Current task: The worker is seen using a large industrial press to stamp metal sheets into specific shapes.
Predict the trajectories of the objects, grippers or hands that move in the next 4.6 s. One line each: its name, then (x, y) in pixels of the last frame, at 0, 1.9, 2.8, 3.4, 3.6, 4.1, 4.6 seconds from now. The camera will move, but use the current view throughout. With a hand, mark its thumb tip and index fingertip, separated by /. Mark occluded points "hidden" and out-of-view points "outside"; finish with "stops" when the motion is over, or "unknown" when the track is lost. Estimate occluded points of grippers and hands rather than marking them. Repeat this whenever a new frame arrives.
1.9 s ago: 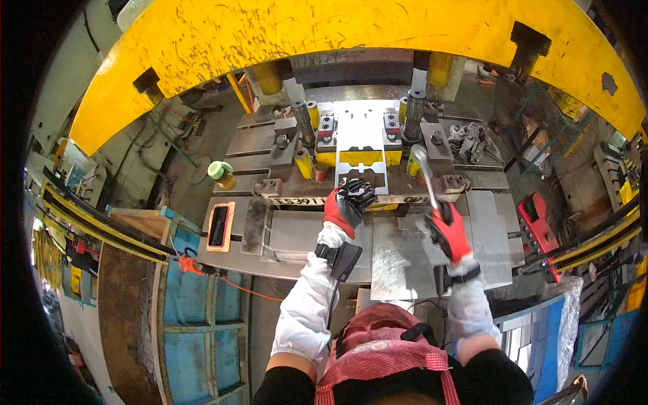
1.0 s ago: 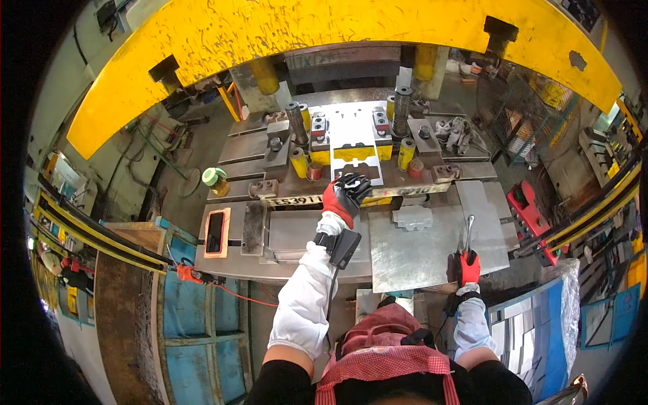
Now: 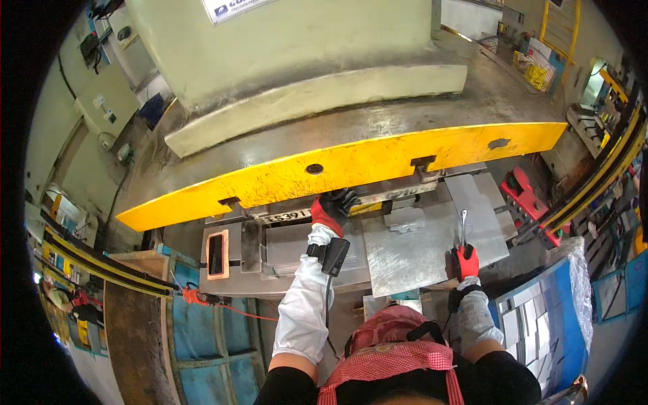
metal magnetic pickup tool: (463, 233) (427, 227) (361, 220) (401, 217) (391, 201) (380, 203) (379, 202)
rectangular metal sheet: (299, 244) (299, 244) (305, 238) (339, 168) (341, 158) (338, 162) (336, 161)
left hand: (325, 188)/(340, 185) (157, 363)/(158, 353) (320, 254)/(327, 247) (330, 196)/(336, 189) (332, 192)/(332, 178) (325, 192)/(336, 189) (326, 189)/(338, 186)
right hand: (457, 251)/(465, 247) (438, 237)/(435, 241) (381, 235)/(380, 236) (425, 245)/(413, 236) (412, 231)/(402, 226) (400, 223)/(394, 223) (399, 220)/(393, 220)

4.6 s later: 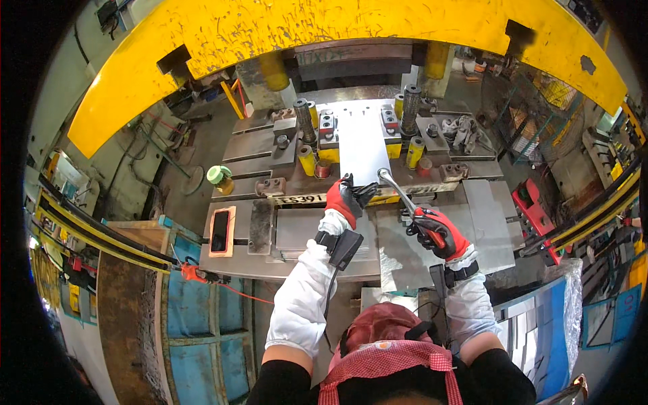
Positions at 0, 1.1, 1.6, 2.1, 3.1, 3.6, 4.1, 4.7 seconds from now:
metal magnetic pickup tool: (403, 196) (403, 197) (403, 199) (404, 198) (447, 220) (452, 232) (470, 244) (468, 242)
rectangular metal sheet: (363, 148) (363, 148) (363, 148) (363, 148) (361, 153) (358, 133) stops
left hand: (348, 175)/(360, 174) (346, 175)/(357, 172) (349, 174)/(361, 167) (347, 173)/(359, 171) (340, 179)/(351, 177) (343, 156)/(351, 153) (316, 249)/(312, 239) (322, 287)/(314, 267)
right hand: (423, 217)/(415, 216) (422, 218)/(416, 218) (423, 220)/(416, 219) (422, 222)/(415, 219) (458, 238)/(451, 233) (457, 249)/(452, 248) (468, 252)/(464, 257) (468, 252)/(463, 257)

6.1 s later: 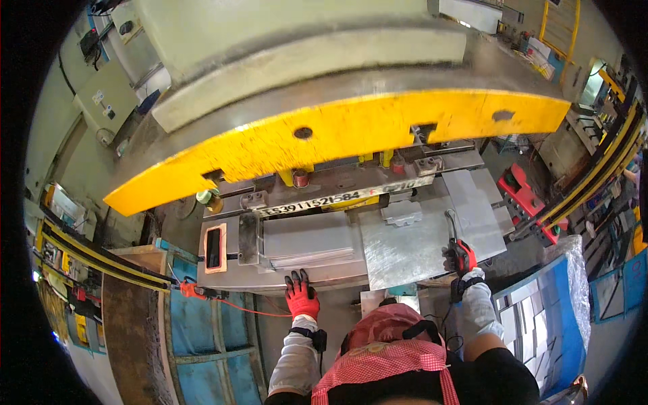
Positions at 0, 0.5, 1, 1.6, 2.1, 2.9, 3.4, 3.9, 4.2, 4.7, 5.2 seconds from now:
metal magnetic pickup tool: (454, 235) (454, 233) (395, 159) (418, 167) (427, 217) (372, 178) (353, 146) (379, 144) (462, 216) (472, 230) (472, 229)
rectangular metal sheet: (331, 140) (331, 140) (331, 140) (323, 156) (304, 209) (351, 185) (332, 151) stops
small stamped metal plate: hidden hidden hidden (379, 150) (400, 211) hidden hidden hidden (398, 210) stops
left hand: (313, 292)/(302, 272) (314, 292)/(303, 276) (324, 237)/(326, 234) (317, 184)/(322, 188) (260, 224)/(261, 220) (294, 214)/(314, 209) (327, 186)/(345, 180) stops
right hand: (456, 241)/(451, 247) (454, 242)/(451, 249) (406, 181)/(402, 175) (430, 193)/(421, 181) (438, 238)/(432, 226) (391, 201)/(380, 192) (362, 159)/(357, 158) (389, 166)/(385, 159) (458, 232)/(460, 225) (469, 237)/(467, 243) (467, 238)/(466, 240)

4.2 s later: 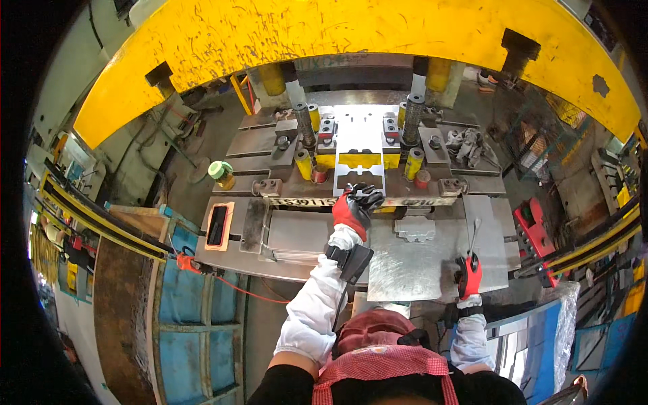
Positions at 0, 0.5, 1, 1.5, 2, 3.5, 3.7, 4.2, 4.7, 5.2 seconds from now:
metal magnetic pickup tool: (473, 244) (480, 260) (480, 259) (481, 259) (471, 254) (435, 246) (443, 248) (426, 243) (373, 230) (384, 274)
rectangular metal sheet: (359, 155) (360, 155) (359, 155) (362, 156) hidden (285, 299) (165, 324) (145, 373) hidden hidden
rectangular metal sheet: (310, 232) (310, 232) (310, 232) (310, 232) (310, 232) (310, 232) (310, 232) (310, 232) (310, 232) (315, 254)
left hand: (348, 186)/(365, 184) (348, 184)/(365, 184) (348, 183)/(366, 182) (352, 185)/(365, 185) (350, 185)/(363, 183) (251, 337)/(253, 324) (168, 359)/(167, 344) (221, 305)/(223, 293) (331, 283)/(340, 276) (337, 293)/(336, 284)
right hand: (466, 259)/(469, 252) (475, 267)/(471, 272) (473, 267)/(471, 268) (471, 267)/(469, 266) (470, 266)/(469, 265) (445, 263)/(439, 252) (452, 266)/(446, 259) (436, 266)/(431, 255) (388, 243)/(386, 241) (411, 289)/(401, 281)

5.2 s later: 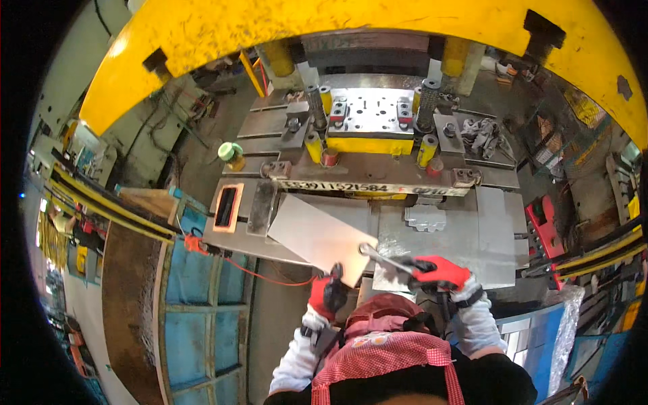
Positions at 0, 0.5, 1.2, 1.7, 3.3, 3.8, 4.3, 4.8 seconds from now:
metal magnetic pickup tool: (392, 263) (419, 206) (405, 196) (400, 197) (397, 141) (448, 209) (441, 236) (477, 252)
rectangular metal sheet: (323, 239) (383, 147) (373, 140) (368, 142) (375, 142) (375, 139) (372, 123) (374, 125)
small stamped metal plate: hidden hidden hidden hidden hidden (422, 181) (425, 218) (427, 216)
left hand: (344, 280)/(343, 270) (364, 172)/(368, 170) (354, 164)/(363, 166) (357, 173)/(362, 169) (353, 169)/(355, 171) (352, 160)/(361, 160) (354, 140)/(364, 142) (318, 261)/(312, 243)
right hand: (417, 281)/(408, 272) (430, 245)/(423, 230) (422, 222)/(418, 220) (417, 221)/(412, 216) (404, 163)/(397, 167) (452, 233)/(447, 220) (447, 251)/(442, 246) (469, 263)/(471, 259)

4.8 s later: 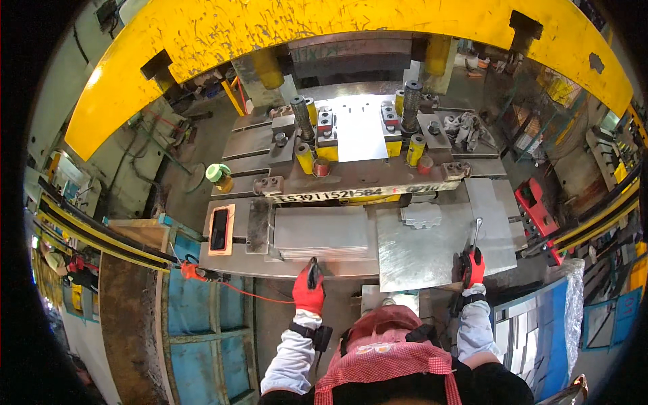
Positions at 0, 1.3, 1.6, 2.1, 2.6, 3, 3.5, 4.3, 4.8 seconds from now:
metal magnetic pickup tool: (475, 241) (474, 241) (474, 239) (476, 241) (397, 133) (400, 140) (444, 230) (400, 212) (388, 142)
rectangular metal sheet: (360, 131) (360, 131) (360, 131) (360, 131) (360, 131) (339, 138) (335, 213) (366, 212) (366, 144)
small stamped metal plate: hidden hidden hidden hidden hidden (353, 116) (420, 215) stops
left hand: (322, 272)/(312, 255) (321, 286)/(313, 268) (319, 284)/(312, 265) (326, 291)/(315, 271) (350, 200)/(358, 197) (347, 170)/(350, 170) (292, 207)/(291, 199) (297, 168)/(321, 167) (348, 175)/(362, 168)
right hand: (469, 252)/(470, 249) (466, 253)/(467, 251) (465, 252)/(469, 246) (468, 253)/(470, 251) (404, 151)/(403, 152) (426, 161)/(417, 154) (448, 248)/(442, 243) (415, 237)/(406, 216) (392, 155)/(388, 158)

